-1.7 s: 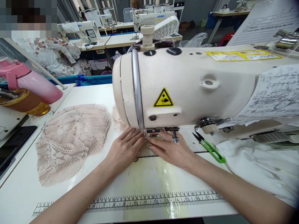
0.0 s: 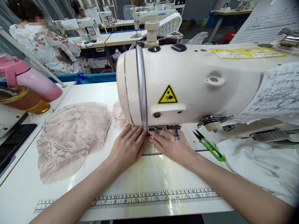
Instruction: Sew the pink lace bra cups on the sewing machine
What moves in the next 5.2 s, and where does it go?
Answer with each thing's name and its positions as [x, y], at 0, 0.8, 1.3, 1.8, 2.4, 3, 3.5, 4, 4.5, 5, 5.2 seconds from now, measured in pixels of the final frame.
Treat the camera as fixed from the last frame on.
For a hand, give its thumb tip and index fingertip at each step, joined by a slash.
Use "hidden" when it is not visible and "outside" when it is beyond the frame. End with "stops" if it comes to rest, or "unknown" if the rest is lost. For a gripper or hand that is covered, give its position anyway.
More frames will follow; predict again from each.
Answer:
pink lace bra cup: [126, 123] [128, 119] [129, 116] [129, 116] hidden hidden hidden hidden hidden hidden hidden
pink lace bra cup: [67, 147] [67, 147] [32, 160] [136, 187] [166, 190] [156, 179] [156, 165] [148, 152] [143, 149] [142, 150] [146, 154]
right hand: [153, 141]/[149, 132] [156, 135]/[152, 128] unknown

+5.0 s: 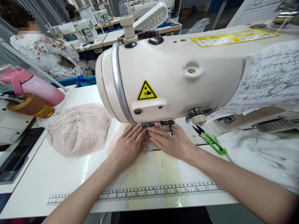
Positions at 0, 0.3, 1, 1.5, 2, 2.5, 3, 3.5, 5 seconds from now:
pink lace bra cup: [135, 146] [138, 148] [133, 136] [136, 138] [136, 138] [137, 137] [136, 138] [137, 137] [140, 135]
left hand: [142, 141]/[148, 129] [141, 140]/[147, 131] [130, 148]/[128, 142] [131, 136]/[134, 144] [139, 143]/[149, 133] [137, 143]/[148, 133] [137, 143]/[148, 133] [134, 143]/[148, 131] [144, 142]/[148, 130]
right hand: [152, 136]/[150, 134] [153, 136]/[149, 134] [154, 141]/[148, 143] [155, 139]/[150, 143] [153, 139]/[148, 144] [152, 140]/[147, 144] [152, 140]/[147, 144] [152, 139]/[146, 142] [158, 132]/[152, 134]

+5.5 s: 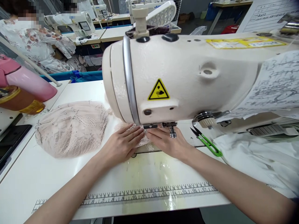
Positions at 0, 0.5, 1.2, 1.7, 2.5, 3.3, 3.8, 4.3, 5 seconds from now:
pink lace bra cup: [138, 135] [135, 132] [127, 129] [127, 128] [126, 128] [132, 131] [132, 134] [132, 134] [134, 138]
left hand: [138, 143]/[147, 133] [135, 142]/[144, 132] [140, 142]/[143, 131] [142, 142]/[146, 130] [140, 141]/[148, 136] [136, 142]/[141, 132] [138, 146]/[138, 149] [139, 148]/[134, 158] [140, 155]/[147, 133]
right hand: [156, 135]/[149, 134] [152, 138]/[147, 141] [153, 136]/[150, 138] [154, 135]/[150, 134] [159, 132]/[149, 133] [150, 140]/[145, 139] [147, 150]/[146, 153] stops

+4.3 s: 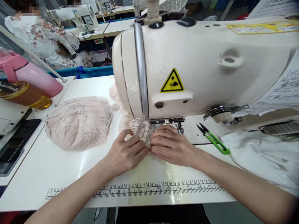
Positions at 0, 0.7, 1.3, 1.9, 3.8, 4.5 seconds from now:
pink lace bra cup: [137, 129] [139, 134] [140, 138] [141, 136] [135, 129] [131, 123]
left hand: [145, 144]/[139, 153] [145, 151]/[152, 130] [141, 148]/[153, 132] [144, 145]/[152, 130] [144, 139]/[150, 131] [143, 134]/[147, 126]

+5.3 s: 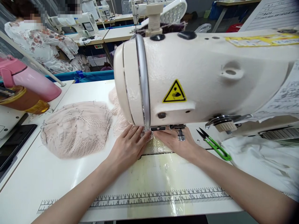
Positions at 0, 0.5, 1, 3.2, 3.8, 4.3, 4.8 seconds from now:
pink lace bra cup: [76, 130] [76, 130] [76, 130] [75, 128] [55, 133] [91, 212] [155, 174]
left hand: [146, 141]/[151, 131] [144, 141]/[152, 135] [148, 143]/[150, 132] [111, 126]/[111, 124] [22, 136]/[30, 131] [90, 148]/[93, 142] [159, 161]/[160, 150]

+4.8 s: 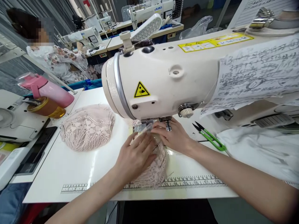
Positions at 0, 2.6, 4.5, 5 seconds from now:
pink lace bra cup: [150, 162] [143, 151] [139, 137] [137, 137]
left hand: [154, 151]/[155, 142] [145, 142]/[150, 127] [143, 144]/[146, 147] [142, 147]/[147, 142]

